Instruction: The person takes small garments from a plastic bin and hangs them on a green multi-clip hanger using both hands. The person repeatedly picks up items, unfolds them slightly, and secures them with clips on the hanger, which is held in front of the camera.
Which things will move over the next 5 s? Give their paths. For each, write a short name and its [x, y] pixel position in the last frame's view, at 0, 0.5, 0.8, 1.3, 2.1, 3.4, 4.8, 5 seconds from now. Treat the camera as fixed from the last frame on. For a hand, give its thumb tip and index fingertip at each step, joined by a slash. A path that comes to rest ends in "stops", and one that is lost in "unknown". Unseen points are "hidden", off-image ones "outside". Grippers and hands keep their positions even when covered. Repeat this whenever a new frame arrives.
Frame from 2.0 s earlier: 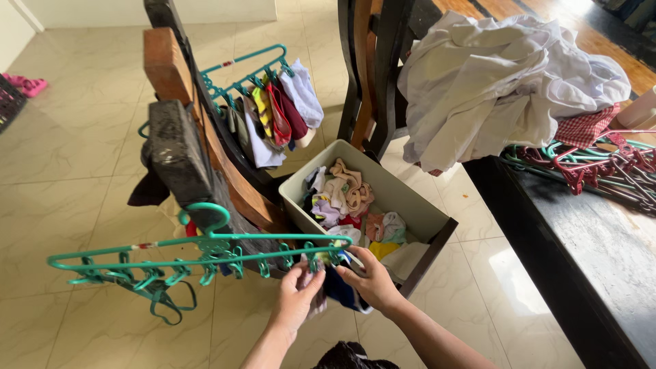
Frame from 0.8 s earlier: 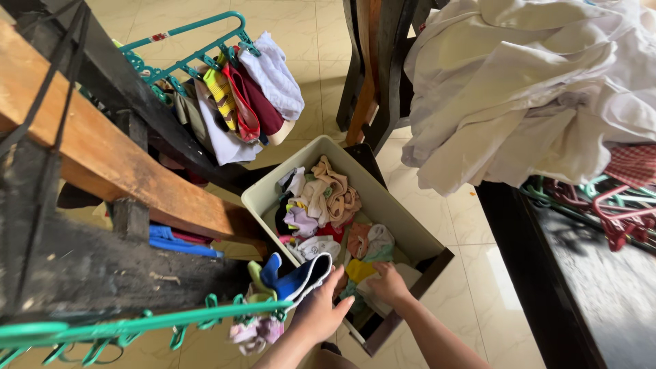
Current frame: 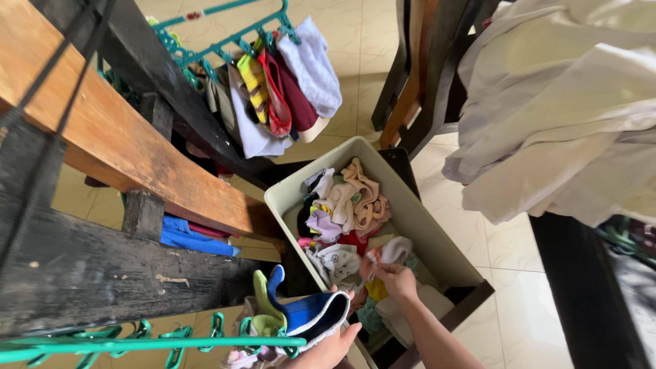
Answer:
green multi-clip hanger: [102, 345] [102, 345] [102, 345] [102, 345] [102, 345] [102, 345] [87, 362] [91, 361]
pink dotted small garment: [373, 261] [391, 353] outside outside outside outside outside outside
blue underwear with white trim: [312, 313] [310, 359] stops
left hand: [359, 328]/[348, 291] [383, 326]/[380, 317] [356, 361]/[364, 356] outside outside [251, 341]/[258, 343] outside outside
right hand: [376, 269]/[380, 269] [399, 306]/[393, 307] [374, 346]/[374, 342] outside outside [282, 339]/[278, 324] [289, 345]/[271, 343] [290, 343]/[272, 343]

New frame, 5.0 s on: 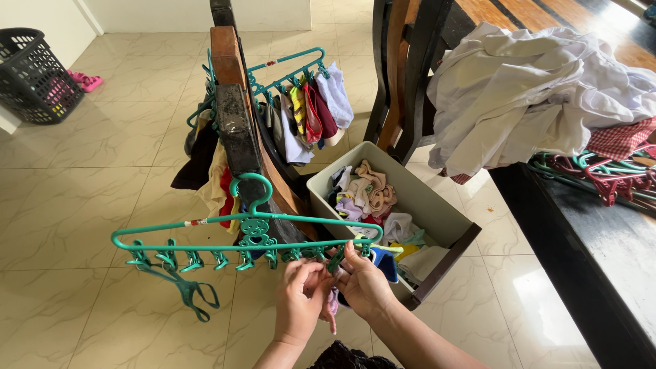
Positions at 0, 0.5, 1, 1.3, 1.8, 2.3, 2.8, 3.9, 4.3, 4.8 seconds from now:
pink dotted small garment: [328, 293] [331, 292] [333, 285] [333, 281] [343, 302] [324, 257] stops
blue underwear with white trim: [384, 264] [384, 264] [384, 264] [384, 264] [384, 264] [362, 264] [365, 256] stops
left hand: [329, 278]/[319, 266] [332, 272]/[328, 259] [334, 272]/[333, 250] [331, 271]/[330, 247] [335, 294]/[327, 295] [308, 291]/[305, 288] [312, 304]/[311, 295] [387, 288]/[386, 285] [400, 273]/[388, 258] [394, 288]/[394, 280]
right hand: [352, 242]/[339, 247] [356, 241]/[344, 244] [355, 240]/[341, 245] [355, 238]/[342, 244] [341, 281]/[353, 264] [357, 283]/[386, 250] [333, 312]/[336, 303] [428, 265]/[428, 253] [446, 257]/[439, 253] [429, 278]/[425, 264]

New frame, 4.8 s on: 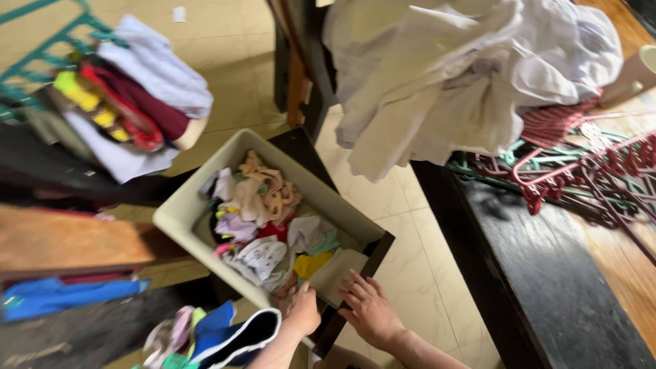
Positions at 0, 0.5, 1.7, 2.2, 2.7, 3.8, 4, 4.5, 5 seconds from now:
green multi-clip hanger: [179, 362] [179, 362] [179, 362] [179, 362] [179, 362] [179, 362] [179, 362] [170, 287] [179, 287]
white small garment: [335, 275] [344, 272] outside outside outside outside outside outside outside
left hand: [310, 313]/[312, 300] [322, 299]/[326, 286] outside outside outside outside outside outside outside
right hand: [343, 312]/[340, 291] [350, 306]/[345, 289] outside outside outside outside outside outside outside

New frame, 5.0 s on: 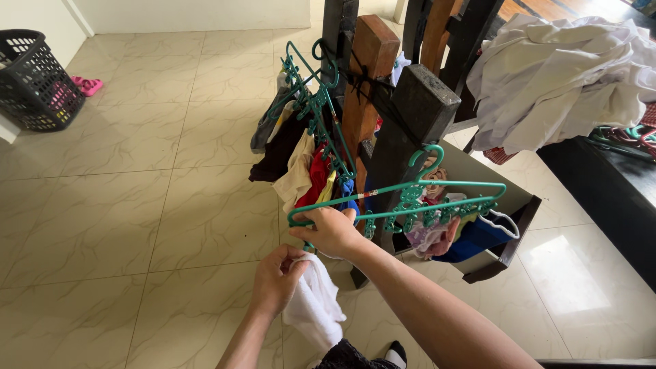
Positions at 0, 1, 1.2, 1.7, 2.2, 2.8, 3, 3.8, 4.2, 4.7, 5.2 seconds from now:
white small garment: [312, 301] [320, 296] [316, 292] [297, 285] [306, 250] [301, 262] stops
blue underwear with white trim: [479, 237] [479, 237] [479, 237] [479, 237] [479, 237] [479, 237] [479, 237] [478, 242] [483, 248] [455, 245] [439, 245]
left hand: [306, 263]/[303, 259] [291, 259]/[288, 256] [291, 251]/[290, 247] [304, 258]/[300, 244] [301, 255]/[278, 248] [378, 258]/[380, 253] [421, 254]/[420, 244] [460, 263]/[446, 248] [459, 247]/[442, 234] [433, 241]/[422, 227] [424, 271]/[420, 275]
right hand: [292, 234]/[297, 220] [294, 237]/[300, 225] [295, 236]/[301, 225] [307, 251]/[306, 217] [352, 260]/[354, 236] [420, 255]/[424, 244] [455, 259]/[458, 248] [482, 262]/[470, 255] [479, 246]/[472, 247] [471, 243]/[468, 251] [442, 256]/[439, 237]

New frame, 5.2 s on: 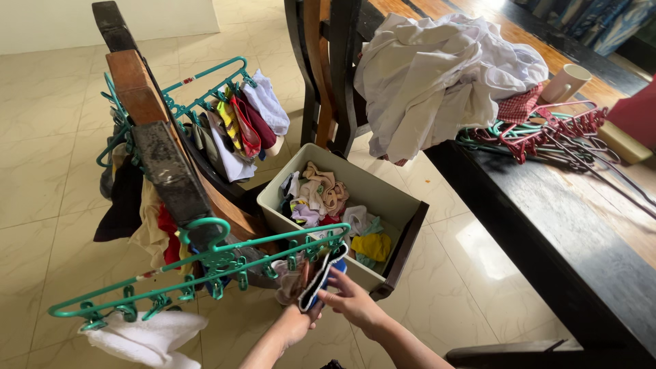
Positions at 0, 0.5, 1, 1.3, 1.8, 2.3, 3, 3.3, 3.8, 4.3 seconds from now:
mint green underwear: hidden hidden hidden hidden hidden [362, 256] [357, 262] [359, 265] [360, 219] [387, 211]
blue underwear with white trim: [324, 278] [325, 263] [329, 266] [336, 260] [335, 254] stops
left hand: [321, 303]/[321, 305] [294, 295]/[303, 302] [315, 292]/[319, 293] [361, 295]/[362, 298] [397, 253]/[368, 243] [365, 260]/[350, 258] [367, 277]/[354, 269] [369, 276]/[352, 263] [366, 234]/[360, 234] [370, 204]/[373, 210]
right hand: [322, 293]/[327, 267] [310, 294]/[308, 284] [347, 279]/[341, 275] [357, 263]/[351, 257] [395, 226]/[387, 222] [374, 269]/[369, 262] [376, 285]/[362, 277] [374, 283]/[365, 279] [375, 217]/[370, 221] [396, 207]/[380, 212]

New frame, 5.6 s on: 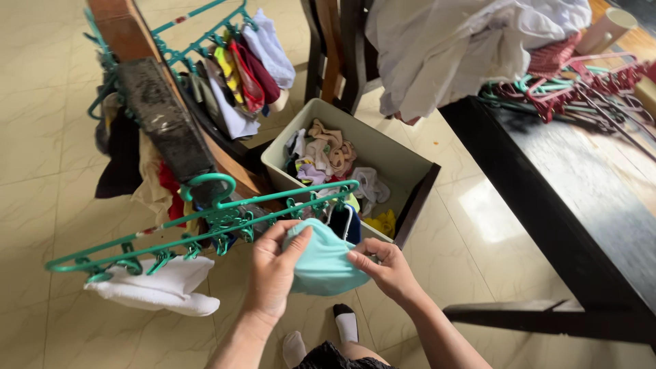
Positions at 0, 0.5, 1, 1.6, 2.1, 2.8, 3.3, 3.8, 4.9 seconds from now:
mint green underwear: [323, 260] [323, 263] [308, 253] [324, 264] [287, 269] [288, 261] [316, 247] [315, 250] [257, 261]
left hand: [307, 233]/[310, 230] [275, 241]/[270, 254] [243, 247]/[256, 240] [304, 282]/[300, 271] [294, 267]/[269, 213] [258, 254]/[264, 253] [278, 230]/[262, 214] [295, 233]/[273, 214] [244, 227]/[251, 229]
right hand: [351, 257]/[351, 262] [358, 227]/[354, 229] [343, 223]/[344, 225] [341, 207]/[337, 209] [299, 261]/[299, 233] [322, 221]/[329, 207] [313, 226]/[315, 226] [308, 219]/[297, 222] [278, 216]/[279, 211]

